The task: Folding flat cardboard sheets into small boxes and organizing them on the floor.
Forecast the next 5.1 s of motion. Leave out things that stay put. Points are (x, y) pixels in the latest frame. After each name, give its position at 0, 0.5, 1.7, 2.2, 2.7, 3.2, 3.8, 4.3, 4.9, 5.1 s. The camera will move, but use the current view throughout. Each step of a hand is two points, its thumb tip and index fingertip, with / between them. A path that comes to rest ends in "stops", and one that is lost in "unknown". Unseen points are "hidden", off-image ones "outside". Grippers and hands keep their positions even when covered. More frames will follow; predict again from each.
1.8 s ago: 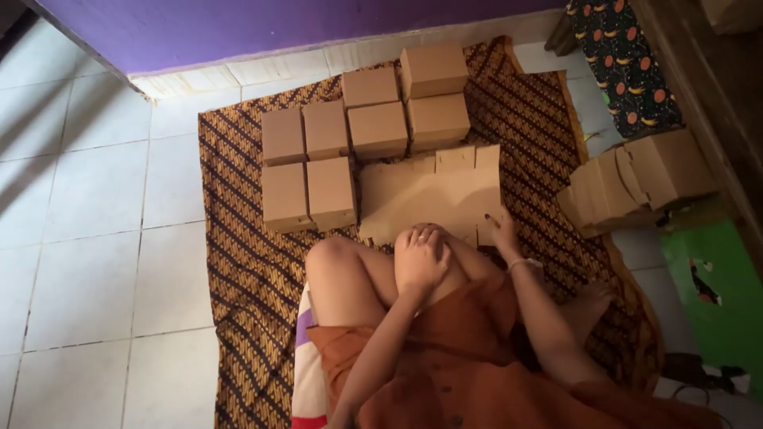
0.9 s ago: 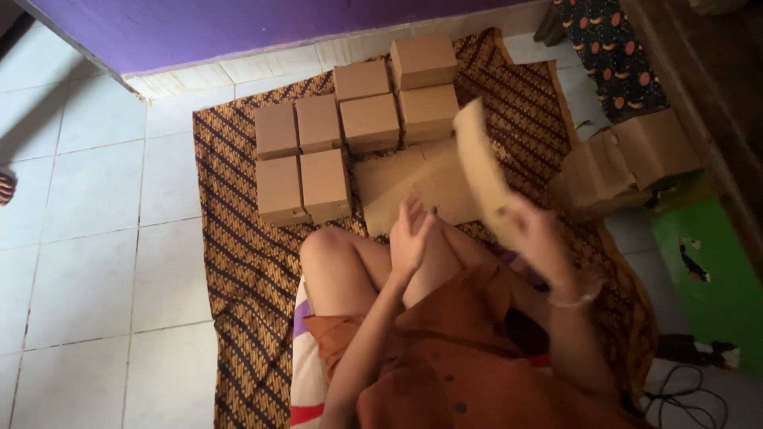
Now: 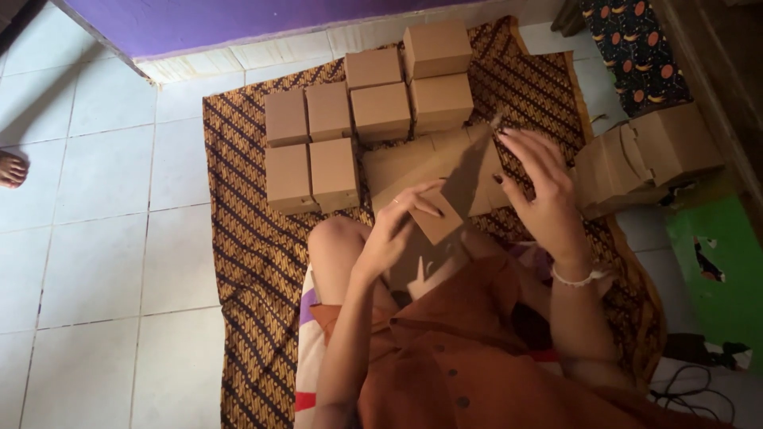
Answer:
brown cardboard box blank: (444, 200) (453, 191) (453, 182) (450, 175) stops
left hand: (410, 225)/(442, 216) (415, 204)/(436, 188) (431, 195)/(428, 189) (459, 201)/(456, 194) (458, 203)/(455, 192) (459, 203)/(451, 186) (456, 208)/(449, 189) stops
right hand: (501, 168)/(497, 129) (493, 183)/(491, 179) (498, 172)/(492, 178) (479, 184)/(485, 191) (478, 185)/(481, 187) (472, 187)/(477, 188) (471, 191)/(475, 190) (471, 191)/(475, 189) (469, 191)/(473, 192) (467, 190)/(472, 194)

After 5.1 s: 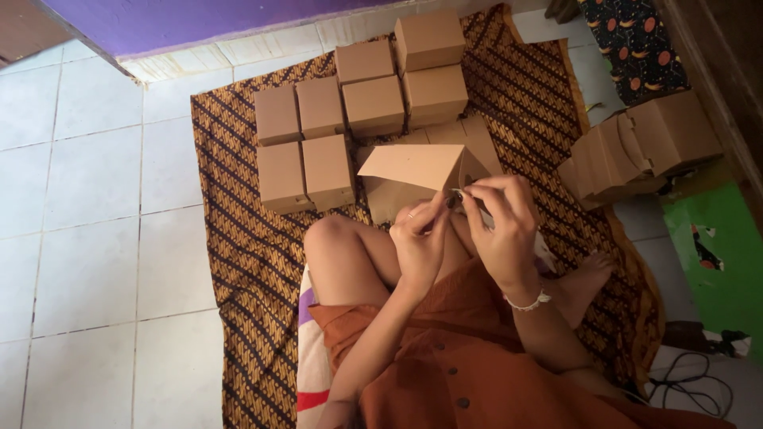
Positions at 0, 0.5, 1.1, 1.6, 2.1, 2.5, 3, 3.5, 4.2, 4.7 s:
brown cardboard box blank: (444, 174) (447, 170) (443, 174) (444, 178) (440, 179) (439, 179) (437, 173) (451, 167) (451, 219) (467, 197)
left hand: (449, 210)/(445, 188) (449, 204)/(439, 188) (450, 203)/(439, 188) (449, 212)/(446, 195) (449, 210)/(445, 192) (455, 210)/(453, 190) (439, 205)/(428, 191) (468, 222)/(464, 213) (428, 218)/(427, 207) (485, 263)/(507, 237)
right hand: (462, 190)/(467, 195) (459, 193)/(464, 201) (465, 195)/(472, 197) (464, 197)/(469, 199) (468, 199)/(472, 198) (463, 199)/(466, 202) (453, 229)/(442, 214) (456, 226)/(481, 172) (481, 215)/(478, 179) (484, 217)/(500, 214)

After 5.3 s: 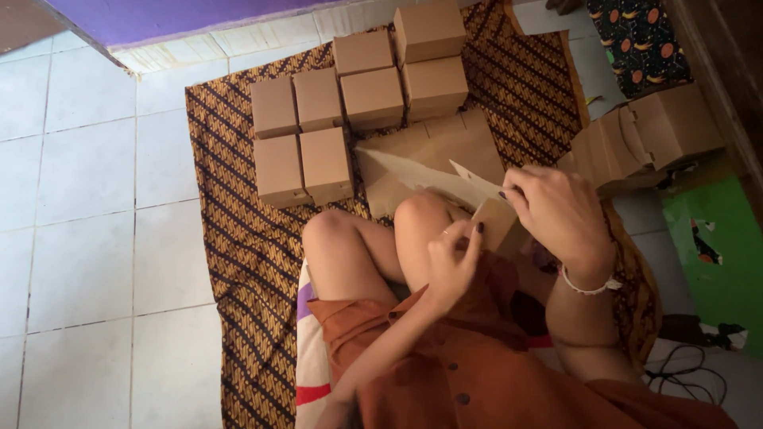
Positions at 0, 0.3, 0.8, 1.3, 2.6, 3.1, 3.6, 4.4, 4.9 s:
brown cardboard box blank: (467, 195) (459, 197) (450, 186) (450, 183) (442, 181) (429, 180) (431, 178) (436, 153) (434, 147)
left hand: (480, 228)/(482, 231) (484, 214)/(490, 218) (474, 197)/(483, 205) (471, 196)/(480, 202) (468, 198)/(473, 199) (449, 187)/(457, 197) (462, 194)/(460, 205) (377, 181)/(373, 176) (369, 182)/(387, 160)
right hand: (510, 191)/(519, 201) (503, 185)/(511, 194) (499, 194)/(503, 196) (498, 192)/(503, 193) (482, 186)/(493, 186) (489, 196)/(482, 197) (489, 197)/(477, 198) (482, 196)/(527, 123) (481, 170)/(495, 129)

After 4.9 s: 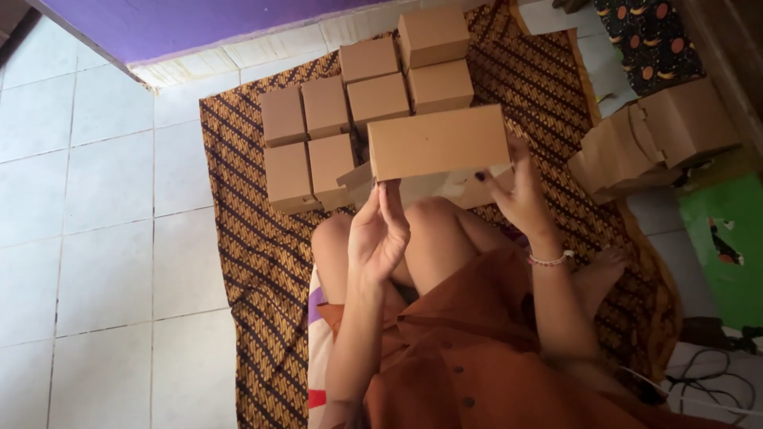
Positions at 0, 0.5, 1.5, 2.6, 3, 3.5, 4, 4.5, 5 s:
brown cardboard box blank: (436, 153) (416, 146) (390, 202) (387, 178) (403, 197) (420, 195) (418, 196) (426, 178) (425, 173)
left hand: (373, 189)/(390, 167) (343, 184)/(362, 183) (440, 210)/(424, 208) (444, 200)/(437, 209) (415, 197)/(424, 197) (409, 189)/(422, 185) (406, 192)/(419, 191) (425, 192)/(415, 173) (426, 189)/(421, 170)
right hand: (484, 174)/(498, 133) (489, 163)/(493, 173) (460, 192)/(455, 201) (460, 185)/(449, 184) (467, 165)/(447, 183) (449, 175)/(445, 181) (447, 182)/(445, 186) (449, 170)/(449, 170) (454, 170)/(465, 170)

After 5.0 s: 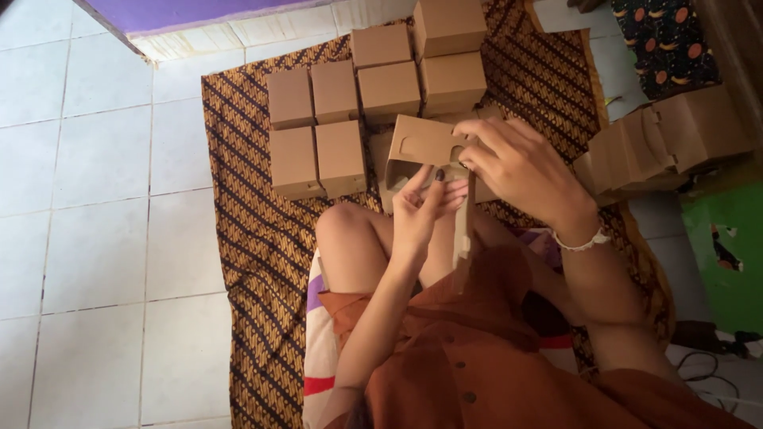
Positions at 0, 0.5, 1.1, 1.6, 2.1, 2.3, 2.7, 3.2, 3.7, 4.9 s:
brown cardboard box blank: (439, 161) (438, 158) (437, 161) (436, 172) (433, 179) (428, 173) (439, 197) (443, 197) (444, 215) (416, 186)
left hand: (439, 177)/(433, 158) (444, 183)/(432, 163) (443, 182)/(428, 161) (452, 185)/(448, 178) (442, 193)/(440, 184) (442, 189)/(437, 182) (464, 183)/(448, 193) (458, 189)/(441, 200) (441, 198)/(439, 199) (440, 189)/(435, 178)
right hand: (469, 159)/(481, 160) (466, 169)/(473, 168) (459, 160)/(471, 158) (461, 165)/(465, 163) (510, 162)/(495, 159) (456, 235)/(462, 218) (476, 183)/(483, 174) (472, 171)/(483, 182) (473, 180)/(487, 186) (450, 209)/(459, 200)

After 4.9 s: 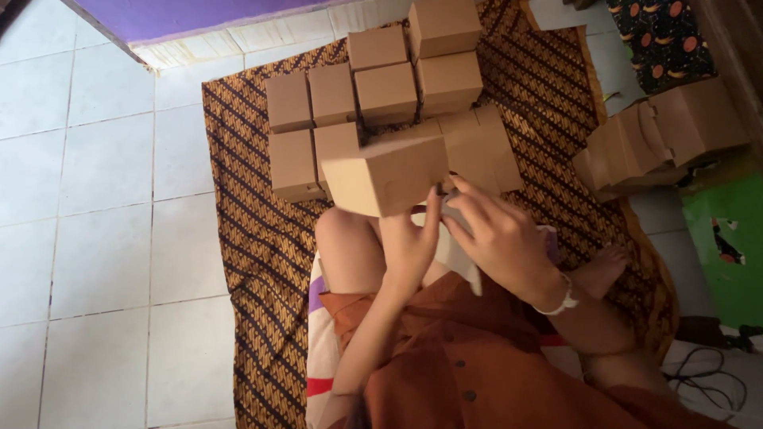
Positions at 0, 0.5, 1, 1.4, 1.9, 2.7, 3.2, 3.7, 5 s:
brown cardboard box blank: (411, 188) (404, 188) (436, 246) (424, 235) (434, 225) (428, 170) (419, 173) (414, 164) (401, 156)
left hand: (436, 191)/(431, 180) (418, 206)/(411, 198) (373, 229)/(375, 221) (381, 224)/(381, 213) (404, 212)/(395, 202) (473, 154)/(467, 168) (474, 176)/(458, 171) (471, 188)/(434, 177) (442, 180)/(408, 170)
right hand: (446, 211)/(454, 202) (512, 193)/(516, 176) (489, 174)/(483, 149) (515, 215)/(514, 191) (501, 245)/(533, 224) (480, 190)/(516, 165) (500, 179)/(501, 190) (494, 188)/(494, 201) (480, 195)/(482, 204)

